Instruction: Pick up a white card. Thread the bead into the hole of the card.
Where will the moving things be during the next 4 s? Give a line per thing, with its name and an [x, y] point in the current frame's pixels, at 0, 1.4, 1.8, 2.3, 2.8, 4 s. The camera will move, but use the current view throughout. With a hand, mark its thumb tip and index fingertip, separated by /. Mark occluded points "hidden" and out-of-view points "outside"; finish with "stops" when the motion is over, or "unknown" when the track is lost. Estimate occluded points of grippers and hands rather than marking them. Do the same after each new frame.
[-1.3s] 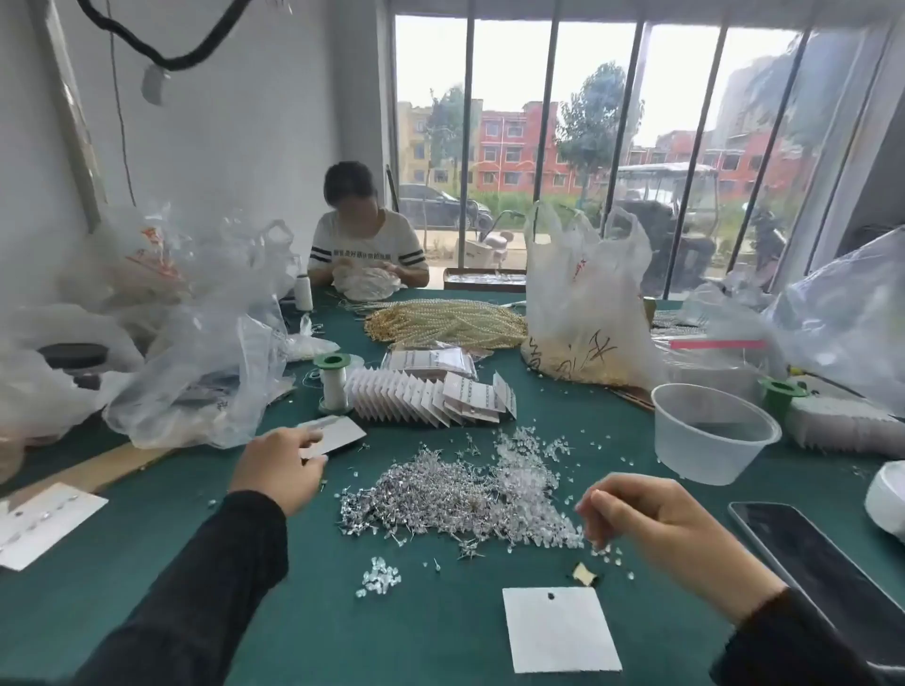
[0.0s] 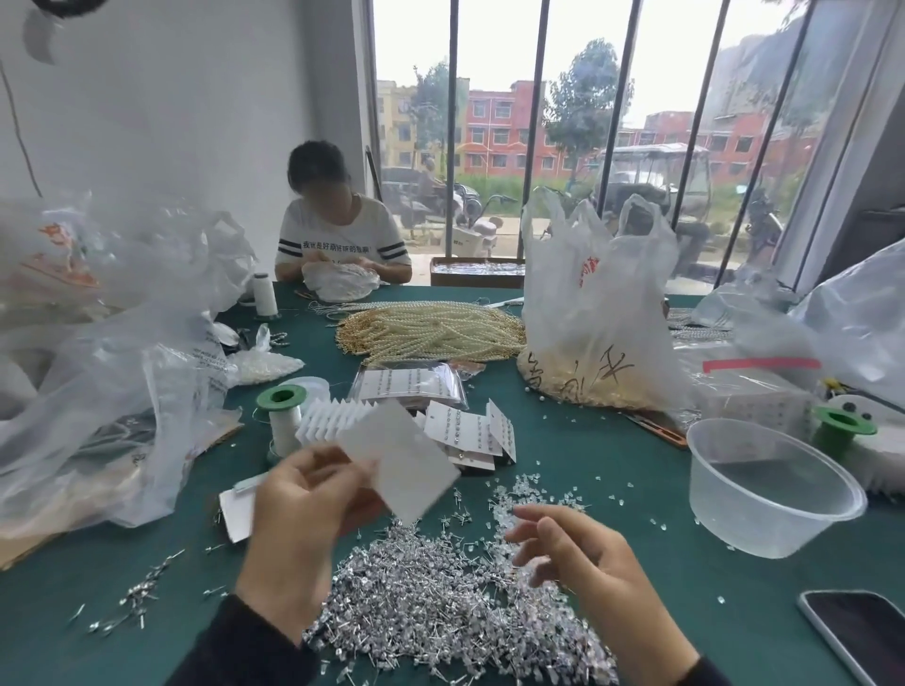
white perforated earring card: [397, 460] [538, 591] [533, 594] [525, 587] [515, 584] [544, 562]
left hand: [373, 464]/[362, 450] [472, 597]/[460, 528] [452, 583]/[449, 581] [466, 581]/[466, 570] [458, 560]/[462, 553] [461, 575]/[455, 579]
right hand: [525, 531]/[507, 514] [548, 579]/[527, 568] [544, 583]/[522, 573] [533, 576]/[514, 563] [524, 575]/[510, 563] [555, 550]/[542, 539]

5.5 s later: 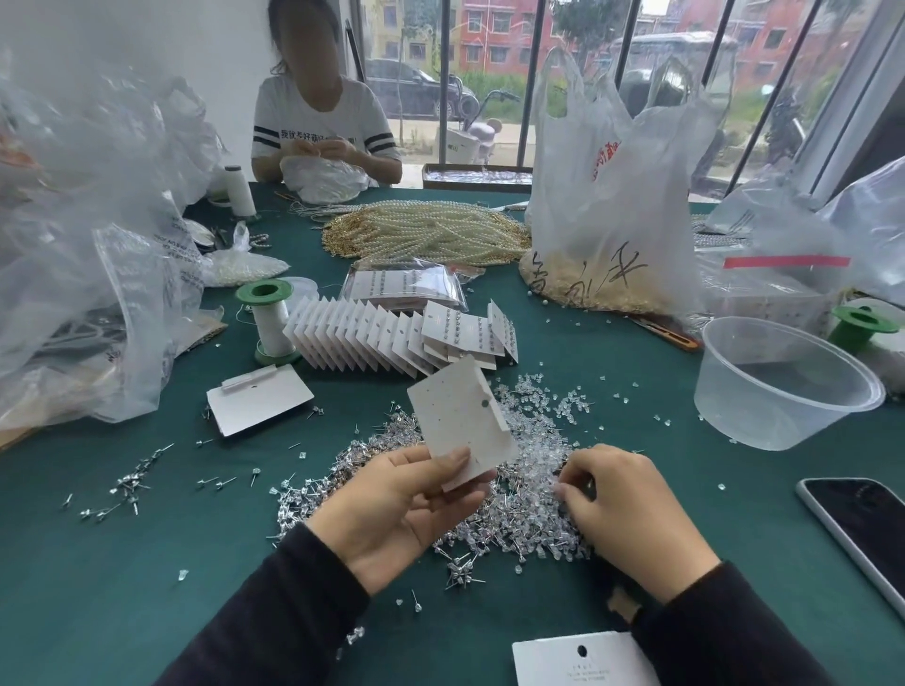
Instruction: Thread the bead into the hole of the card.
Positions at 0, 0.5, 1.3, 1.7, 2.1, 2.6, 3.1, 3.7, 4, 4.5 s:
white perforated earring card: [462, 421] [457, 431] [466, 435] [465, 436] [464, 430] [470, 425] [481, 429] [501, 411] [551, 470] [544, 484]
left hand: [473, 467]/[485, 467] [471, 468]/[472, 471] [474, 462]/[489, 481] [472, 461]/[487, 478] [470, 462]/[480, 480] [479, 458]/[491, 488] [480, 462]/[479, 490] [477, 422]/[499, 451] [494, 495]/[485, 480] [499, 470]/[482, 478]
right hand: [555, 476]/[557, 488] [571, 454]/[568, 464] [489, 470]/[492, 474] [490, 470]/[489, 473] [487, 472]/[484, 476] [495, 470]/[498, 474] [491, 476]/[496, 480] [518, 449]/[519, 456] [564, 428]/[561, 432] [559, 446]/[530, 429]

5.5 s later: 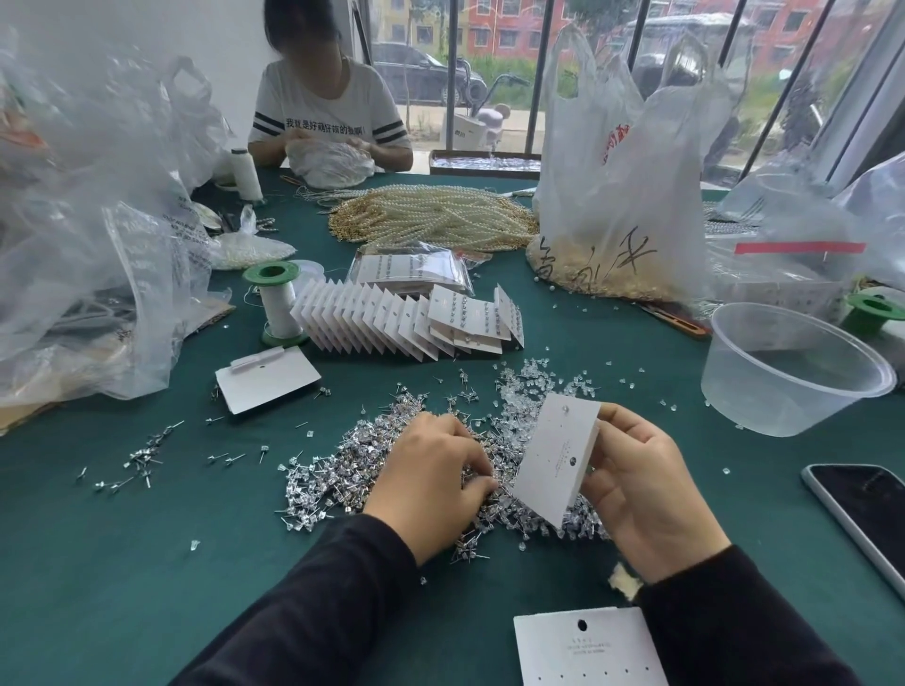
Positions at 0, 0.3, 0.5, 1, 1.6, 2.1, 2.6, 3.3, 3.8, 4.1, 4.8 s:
white perforated earring card: [556, 460] [556, 462] [556, 463] [548, 469] [528, 487] [534, 466] [528, 448] [461, 458] [471, 469] stops
left hand: [507, 466]/[497, 464] [493, 442]/[487, 442] [490, 442]/[496, 454] [513, 456]/[516, 444] [523, 442]/[534, 436] [575, 513]/[545, 419] [518, 470]/[532, 432] [463, 431]/[471, 436] [475, 442]/[478, 451] [481, 444]/[481, 463] [478, 449]/[478, 471]
right hand: [568, 418]/[557, 412] [568, 418]/[558, 411] [565, 422]/[556, 414] [554, 428]/[543, 420] [535, 448]/[515, 433] [550, 431]/[505, 414] [526, 447]/[535, 427] [618, 421]/[606, 413] [558, 416]/[555, 421] [499, 441]/[495, 446] [496, 448]/[491, 451]

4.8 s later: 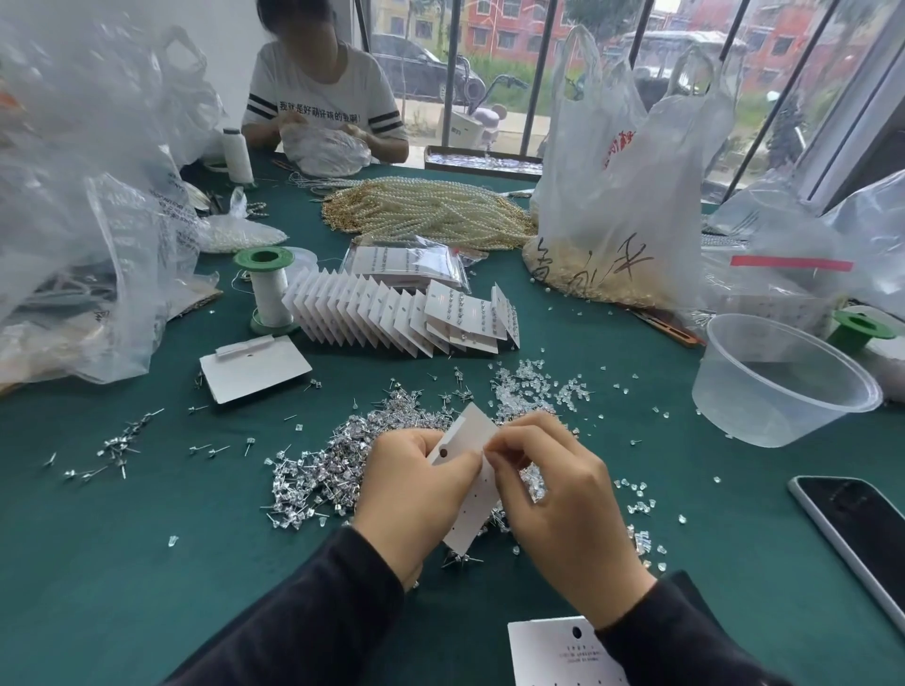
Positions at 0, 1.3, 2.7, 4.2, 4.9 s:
white perforated earring card: [468, 477] [590, 433] [556, 464] [514, 441] [504, 433]
left hand: [475, 449]/[475, 472] [511, 449]/[512, 452] [541, 457]/[549, 456] [503, 420]/[499, 436] [495, 409]/[489, 427]
right hand: [495, 448]/[489, 452] [587, 411]/[556, 394] [535, 428]/[538, 434] [616, 409]/[597, 396] [612, 461]/[612, 462]

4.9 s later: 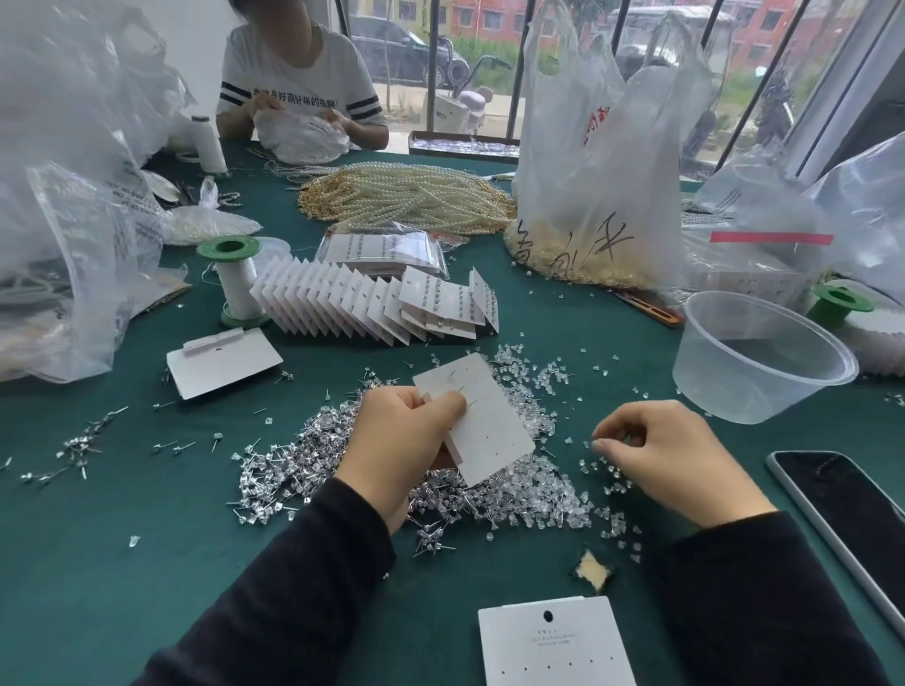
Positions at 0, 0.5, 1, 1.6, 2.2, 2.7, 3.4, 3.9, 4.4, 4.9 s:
white perforated earring card: [475, 419] [490, 432] [486, 436] [485, 441] [478, 445] [475, 449] [543, 404] [570, 395] [562, 403] [546, 411]
left hand: [466, 395]/[459, 414] [478, 412]/[460, 430] [477, 416]/[467, 439] [477, 420]/[471, 439] [471, 420]/[463, 444] [482, 425]/[448, 457] [490, 363]/[505, 410] [469, 416]/[466, 423] [485, 426]/[485, 437] [494, 431]/[484, 424]
right hand: [589, 444]/[588, 445] [583, 425]/[576, 431] [499, 424]/[500, 428] [492, 425]/[495, 429] [486, 430]/[485, 434] [488, 437]/[482, 440] [534, 395]/[532, 400] [560, 394]/[542, 380] [548, 402]/[529, 388] [541, 410]/[510, 393]

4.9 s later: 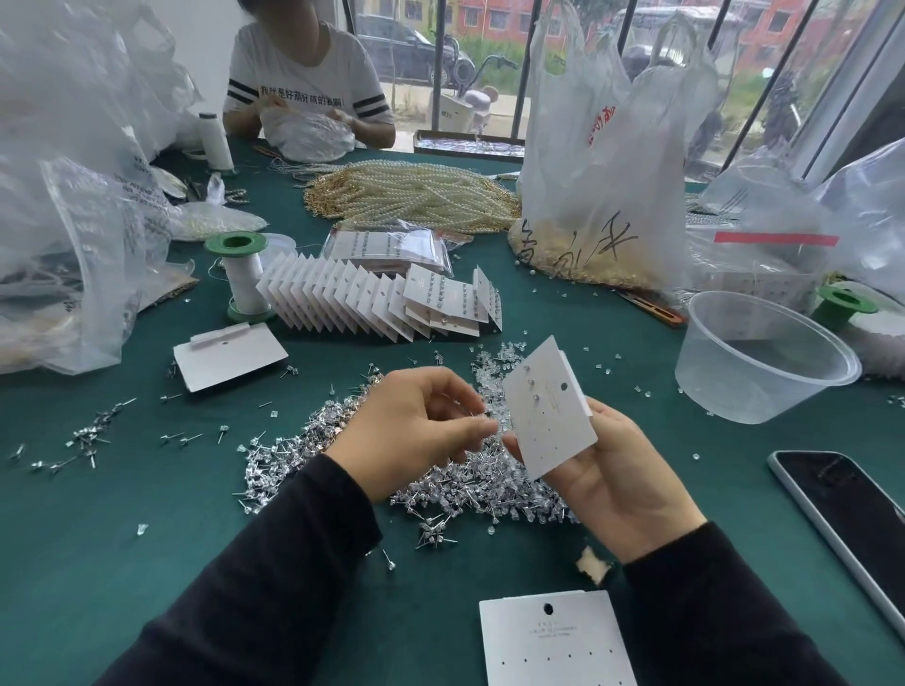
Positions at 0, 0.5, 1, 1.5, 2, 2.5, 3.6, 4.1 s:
white perforated earring card: [549, 407] [528, 417] [527, 419] [521, 420] [494, 415] [484, 411] [475, 420] [474, 416]
left hand: [497, 426]/[486, 419] [508, 438]/[519, 426] [508, 435]/[519, 429] [517, 428]/[516, 427] [511, 438]/[511, 440] [503, 419]/[512, 424] [475, 422]/[479, 418] [481, 409]/[489, 420]
right hand: [543, 405]/[513, 389] [522, 424]/[495, 407] [520, 427]/[496, 408] [511, 431]/[500, 414] [516, 412]/[513, 410] [505, 420]/[503, 419] [561, 413]/[559, 415] [496, 423]/[495, 426]

